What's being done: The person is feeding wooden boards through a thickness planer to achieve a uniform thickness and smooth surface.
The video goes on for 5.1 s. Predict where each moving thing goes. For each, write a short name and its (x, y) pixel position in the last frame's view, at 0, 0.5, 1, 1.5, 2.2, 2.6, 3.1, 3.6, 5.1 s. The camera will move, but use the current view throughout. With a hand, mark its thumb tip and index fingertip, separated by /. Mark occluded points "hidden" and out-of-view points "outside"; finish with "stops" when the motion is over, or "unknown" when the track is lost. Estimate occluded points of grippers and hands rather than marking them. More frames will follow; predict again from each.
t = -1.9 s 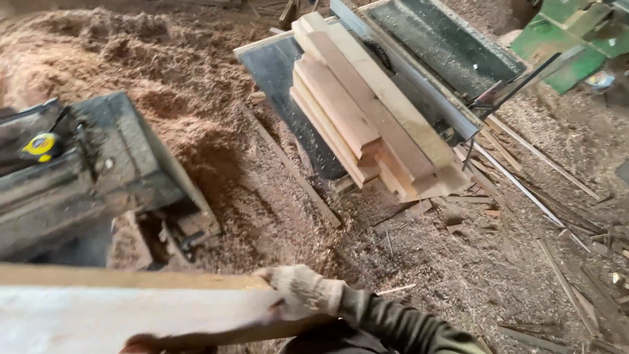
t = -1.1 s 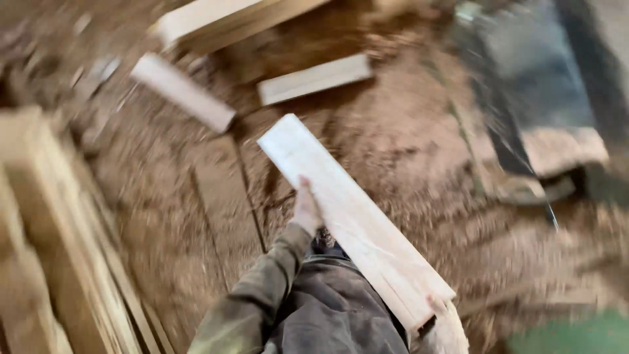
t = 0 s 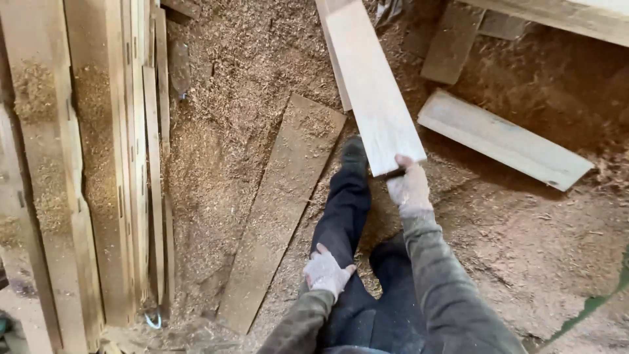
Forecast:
pale planed wooden board: (374, 84) (358, 54) (338, 26) stops
left hand: (355, 267)/(315, 244) (354, 254)/(313, 233) (352, 244)/(312, 222) (375, 206)/(357, 171) outside outside outside (498, 273)/(563, 250) outside
right hand: (396, 156)/(402, 143) (370, 94)/(376, 85) (395, 150)/(394, 154) (459, 269)/(479, 269) (576, 282)/(593, 284) (585, 287)/(600, 286) outside/(603, 234) (597, 340)/(616, 312) outside

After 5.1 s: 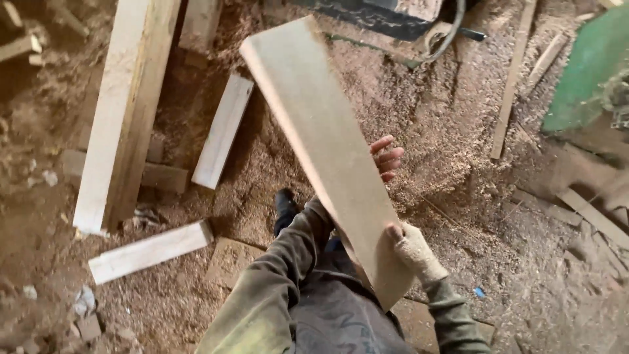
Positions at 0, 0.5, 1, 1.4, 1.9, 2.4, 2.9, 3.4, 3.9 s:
pale wooden board with an orange edge: (329, 152) (352, 67) (343, 41) (346, 9) (354, 4) (359, 8) (352, 0) stops
left hand: (366, 180)/(370, 161) (332, 160)/(326, 170) (309, 108)/(303, 114) (312, 78)/(308, 93) (332, 59)/(324, 78) (345, 60)/(335, 82) (331, 38)/(326, 65) (334, 27)/(325, 35) (331, 24)/(321, 27)
right hand: (389, 225)/(391, 240) (363, 123)/(356, 147) (350, 145)/(343, 152) (349, 95)/(338, 111) (360, 92)/(346, 106) (366, 95)/(357, 103) (361, 71)/(353, 83) (361, 51)/(350, 70) (362, 28)/(351, 50)

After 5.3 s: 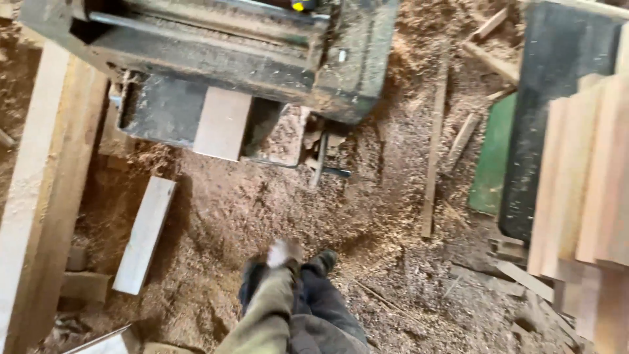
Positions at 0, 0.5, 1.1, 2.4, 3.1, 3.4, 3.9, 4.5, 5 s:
pale wooden board with an orange edge: (223, 123) (223, 123) (223, 123) outside outside outside outside outside outside
left hand: (295, 234)/(283, 245) (396, 236)/(380, 235) (435, 55)/(431, 56) outside outside outside outside stops
right hand: (409, 324)/(405, 333) (374, 269)/(372, 269) (436, 200)/(435, 207) outside outside outside outside outside outside

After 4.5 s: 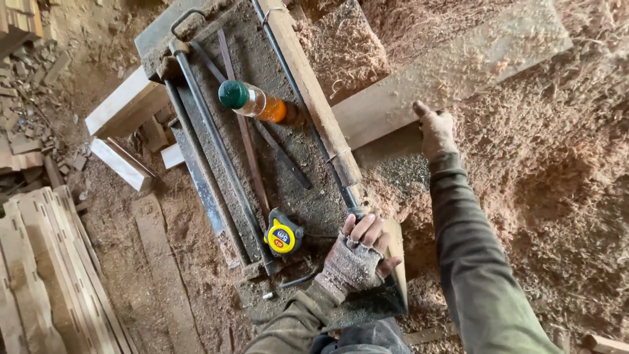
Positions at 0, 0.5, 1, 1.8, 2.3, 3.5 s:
pale wooden board with an orange edge: (452, 74) (545, 107) outside (203, 296) (157, 237) (82, 163)
left hand: (397, 258)/(385, 234) (398, 258)/(388, 231) (391, 280)/(384, 265) (127, 304)/(155, 292) (125, 248)/(144, 244) (43, 166)/(53, 172)
right hand: (417, 100)/(424, 108) (554, 106)/(580, 111) outside outside/(221, 326) (108, 269)/(123, 250) (64, 168)/(71, 162)

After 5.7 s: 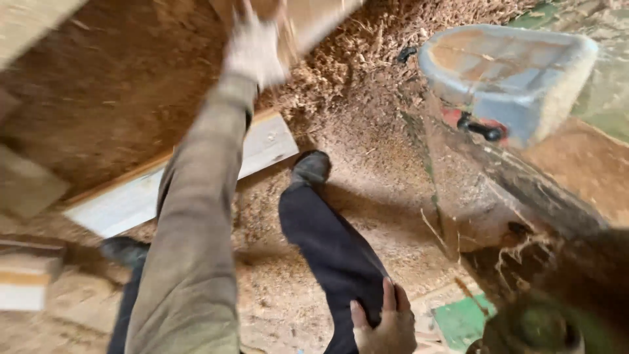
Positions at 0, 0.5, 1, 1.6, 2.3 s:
pale wooden board dusted with shavings: (305, 25) (257, 343) outside outside outside
left hand: (286, 60)/(278, 27) outside outside outside outside
right hand: (356, 305)/(390, 281) (291, 327)/(277, 302) outside outside outside

